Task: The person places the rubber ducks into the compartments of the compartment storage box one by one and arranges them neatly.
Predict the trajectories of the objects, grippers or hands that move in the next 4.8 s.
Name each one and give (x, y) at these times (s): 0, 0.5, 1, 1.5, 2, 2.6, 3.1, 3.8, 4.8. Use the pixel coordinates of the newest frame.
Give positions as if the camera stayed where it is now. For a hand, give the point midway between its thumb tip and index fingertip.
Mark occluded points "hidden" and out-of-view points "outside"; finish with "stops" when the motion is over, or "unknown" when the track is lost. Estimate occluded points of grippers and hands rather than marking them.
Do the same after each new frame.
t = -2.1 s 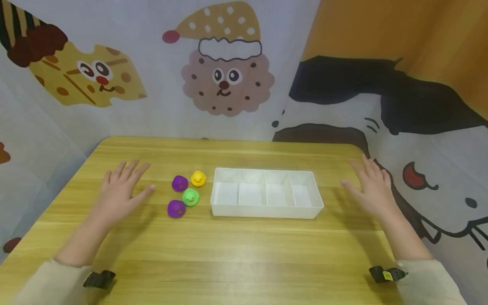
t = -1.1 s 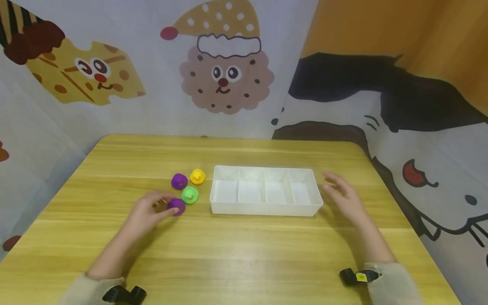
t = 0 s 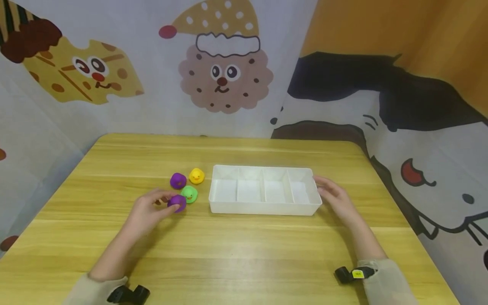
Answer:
purple rubber duck: (177, 203) (192, 196) (218, 188) (246, 186) (270, 182) (292, 180) (300, 179) (300, 185) (300, 190)
left hand: (178, 202) (193, 194) (221, 187) (250, 184) (273, 179) (296, 177) (305, 177) (306, 182) (306, 188)

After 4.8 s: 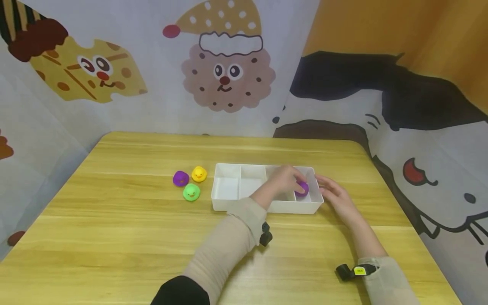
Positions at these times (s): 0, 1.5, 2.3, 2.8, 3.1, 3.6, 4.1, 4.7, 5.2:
left hand: (308, 187) (302, 178) (272, 183) (240, 185) (221, 187) (201, 188) (191, 191) stops

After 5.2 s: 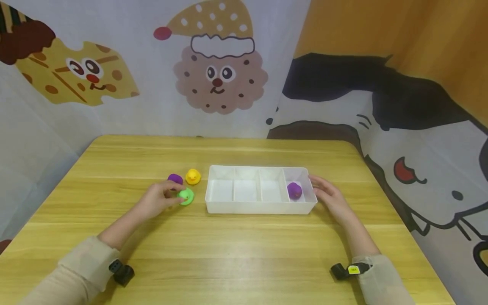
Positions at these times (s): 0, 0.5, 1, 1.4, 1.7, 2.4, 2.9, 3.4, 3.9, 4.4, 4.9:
green rubber duck: (186, 197) (184, 192) (196, 192) (201, 190) (214, 187) (246, 183) (265, 180) (272, 181) (272, 186) (271, 190) (270, 190)
left hand: (186, 195) (183, 191) (194, 192) (203, 188) (215, 186) (250, 181) (268, 179) (276, 179) (277, 184) (276, 186) (276, 188)

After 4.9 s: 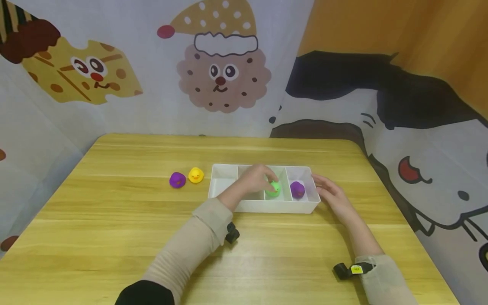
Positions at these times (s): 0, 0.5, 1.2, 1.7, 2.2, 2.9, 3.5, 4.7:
left hand: (278, 187) (279, 185) (271, 172) (249, 170) (223, 170) (188, 167) (178, 174) (177, 178)

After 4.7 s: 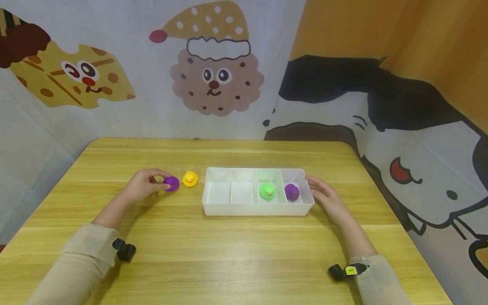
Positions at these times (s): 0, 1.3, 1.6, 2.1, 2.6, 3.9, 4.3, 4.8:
purple rubber duck: (172, 184) (192, 179) (204, 180) (223, 179) (237, 180) (242, 189) (243, 190) (243, 193)
left hand: (171, 182) (191, 179) (204, 180) (221, 179) (238, 178) (245, 187) (246, 188) (245, 192)

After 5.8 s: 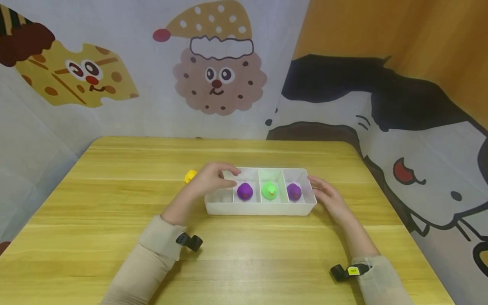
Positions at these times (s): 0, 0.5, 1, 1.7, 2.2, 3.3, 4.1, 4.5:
yellow rubber duck: (191, 176) (191, 176) (191, 176) (191, 176) (192, 178) (193, 177) (205, 177) (214, 180)
left hand: (240, 180) (220, 174) (201, 171) (191, 173) (192, 177) (192, 174) (206, 175) (215, 178)

